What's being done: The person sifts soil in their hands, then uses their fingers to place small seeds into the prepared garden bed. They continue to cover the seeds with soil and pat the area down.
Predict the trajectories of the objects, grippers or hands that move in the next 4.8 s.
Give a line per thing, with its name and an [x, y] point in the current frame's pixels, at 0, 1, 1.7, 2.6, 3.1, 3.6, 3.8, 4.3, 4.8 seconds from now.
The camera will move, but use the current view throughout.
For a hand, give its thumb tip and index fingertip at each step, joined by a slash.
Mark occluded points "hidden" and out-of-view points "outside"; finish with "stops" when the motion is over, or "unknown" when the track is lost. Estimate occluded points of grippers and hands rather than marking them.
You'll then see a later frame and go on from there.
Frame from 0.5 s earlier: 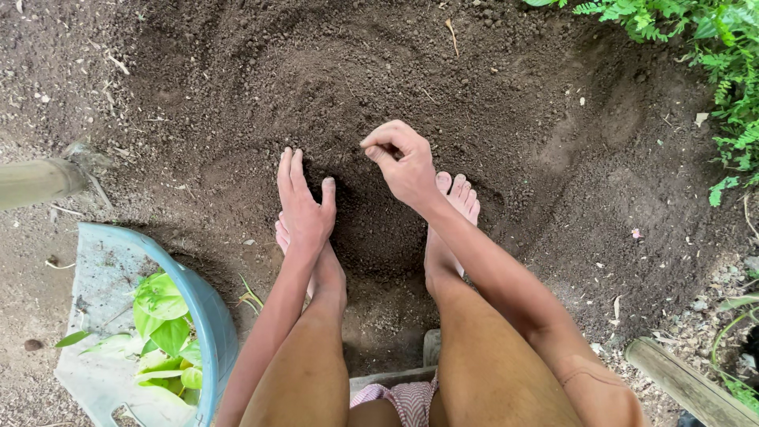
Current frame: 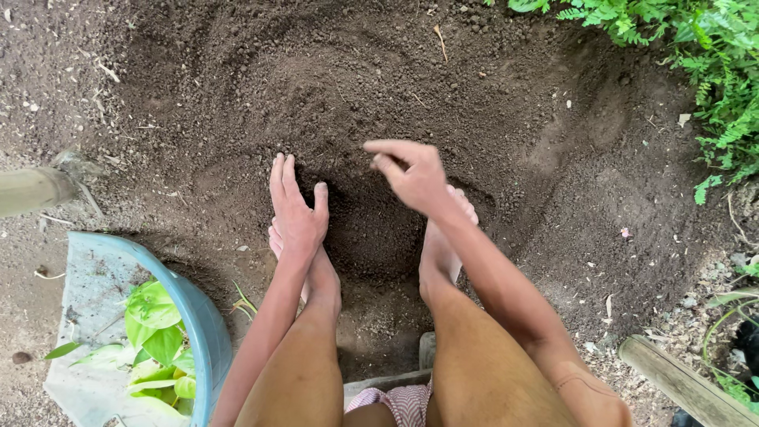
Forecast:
pinch of dark soil: hidden hidden [441, 150] [352, 172] [395, 104] [398, 117] [389, 129] [365, 155] [351, 106]
right hand: [382, 154]/[373, 143] [441, 158]/[444, 146] [441, 150]/[443, 147] [353, 171]/[359, 164] [394, 109]/[389, 86] [399, 111]/[397, 106] [388, 127]/[390, 125] [370, 148]/[362, 144] [351, 104]/[347, 97]

